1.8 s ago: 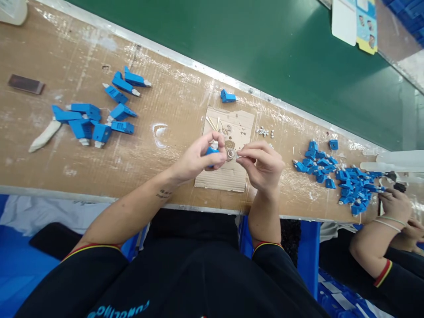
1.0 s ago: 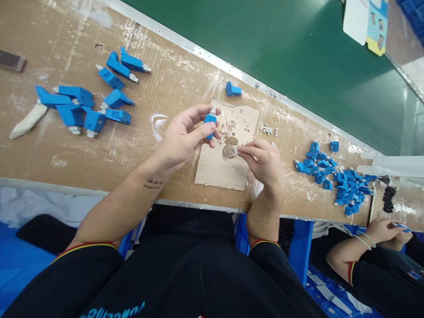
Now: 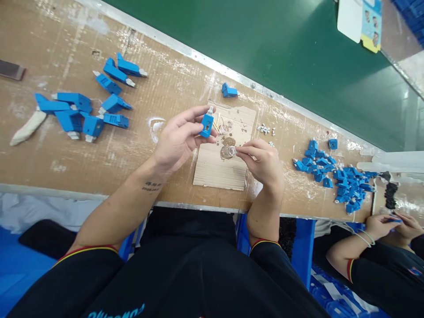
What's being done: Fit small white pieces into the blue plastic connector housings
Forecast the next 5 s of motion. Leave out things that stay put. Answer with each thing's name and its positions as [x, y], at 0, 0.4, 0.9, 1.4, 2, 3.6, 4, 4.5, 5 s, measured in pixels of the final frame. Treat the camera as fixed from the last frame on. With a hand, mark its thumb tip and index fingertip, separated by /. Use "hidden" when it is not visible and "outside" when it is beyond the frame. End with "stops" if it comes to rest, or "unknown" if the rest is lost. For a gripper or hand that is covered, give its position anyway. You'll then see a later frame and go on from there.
blue plastic connector housing: [207, 125] [228, 145] [231, 150] [231, 152] [233, 159] hidden hidden hidden hidden
blue plastic connector housing: [129, 67] [129, 67] [129, 67] [129, 67] [129, 67] [177, 78] [180, 92] [179, 102] [206, 142]
small white plastic piece: [234, 151] [248, 149] [238, 148] [238, 148] hidden hidden hidden hidden hidden
left hand: [204, 126]/[214, 110] [229, 148]/[230, 133] [231, 151]/[233, 139] [235, 157]/[238, 145] [237, 159]/[233, 148] [179, 85]/[181, 50] [184, 87]/[169, 68] [187, 97]/[177, 83] [234, 146]/[222, 142]
right hand: [237, 150]/[232, 152] [247, 148]/[242, 145] [237, 149]/[233, 146] [236, 150]/[231, 149] [232, 167]/[231, 143] [341, 164]/[339, 166] [337, 167]/[331, 163] [273, 165]/[269, 165] [242, 151]/[238, 147]

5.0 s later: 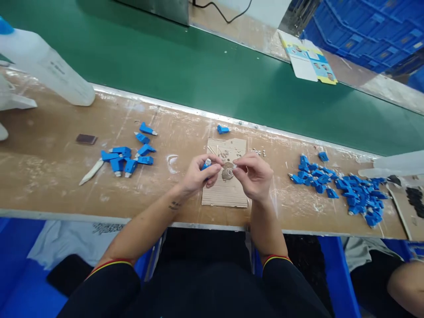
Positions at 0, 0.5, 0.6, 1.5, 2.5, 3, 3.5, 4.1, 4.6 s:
blue plastic connector housing: [207, 164] [204, 169] [204, 168] [198, 156] [198, 155] [222, 166] [225, 167] stops
small white plastic piece: [235, 166] [226, 171] [226, 172] [236, 171] [232, 171] [241, 165] [231, 167] [231, 168] hidden
left hand: [225, 165]/[219, 164] [231, 174]/[225, 174] [232, 175]/[225, 173] [201, 153]/[198, 148] [199, 150]/[197, 147] [226, 166]/[222, 159] [228, 168]/[225, 162] [232, 174]/[226, 165] [232, 174]/[226, 165]
right hand: [232, 168]/[229, 166] [228, 170]/[219, 171] [228, 170]/[219, 170] [237, 171]/[233, 172] [235, 172]/[231, 173] [239, 168]/[238, 164] [230, 170]/[229, 169] [228, 171]/[228, 173] [226, 176]/[226, 172]

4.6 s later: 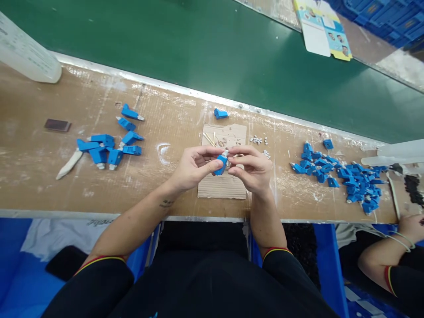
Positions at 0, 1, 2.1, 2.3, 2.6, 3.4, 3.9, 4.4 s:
blue plastic connector housing: [131, 113] [131, 113] [182, 124] [190, 126] [191, 131] [206, 154] [216, 163] [214, 168]
small white plastic piece: hidden hidden hidden hidden hidden [254, 154] [229, 166] [229, 167]
left hand: [230, 168]/[224, 157] [231, 173]/[204, 168] unknown
right hand: [223, 169]/[224, 164] [219, 176]/[220, 164] [325, 177]/[327, 175] [337, 179]/[342, 176] [294, 165]/[291, 162] [256, 156]/[260, 143] [225, 166]/[227, 160] [226, 167]/[224, 167]

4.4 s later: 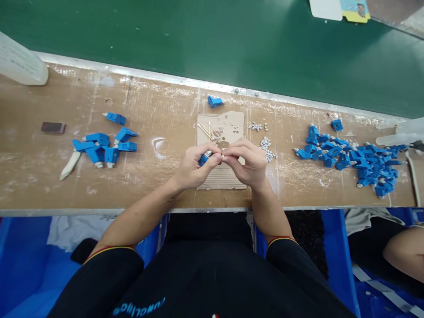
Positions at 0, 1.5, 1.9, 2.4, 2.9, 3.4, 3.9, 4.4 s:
blue plastic connector housing: [205, 159] [188, 136] [190, 136] [186, 138] [193, 135] [213, 153] [210, 153] [213, 154]
small white plastic piece: [223, 157] [228, 152] [229, 153] [228, 152] [237, 147] [243, 149] [239, 151] [245, 148]
left hand: [226, 155]/[218, 163] [199, 126]/[195, 125] [205, 128]/[199, 123] [210, 135]/[201, 129] [198, 127]/[203, 123] [228, 160]/[221, 151] [229, 159]/[218, 147] [228, 165]/[219, 148]
right hand: [220, 157]/[217, 157] [229, 152]/[227, 154] [229, 151]/[227, 154] [229, 151]/[227, 154] [235, 146]/[234, 148] [241, 150]/[238, 147] [238, 152]/[236, 149] [245, 150]/[239, 145]

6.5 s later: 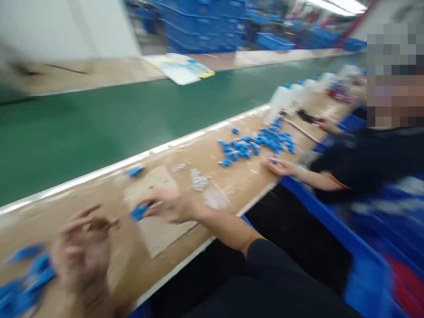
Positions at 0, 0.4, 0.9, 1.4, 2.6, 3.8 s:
blue plastic connector housing: [139, 212] [161, 220] [173, 269] [169, 247] [192, 243] [246, 184]
right hand: [144, 216]/[137, 211] [167, 221]/[162, 214] [173, 264]/[171, 261] [165, 270]/[160, 239] [192, 249]/[186, 239] [257, 154]/[260, 146]

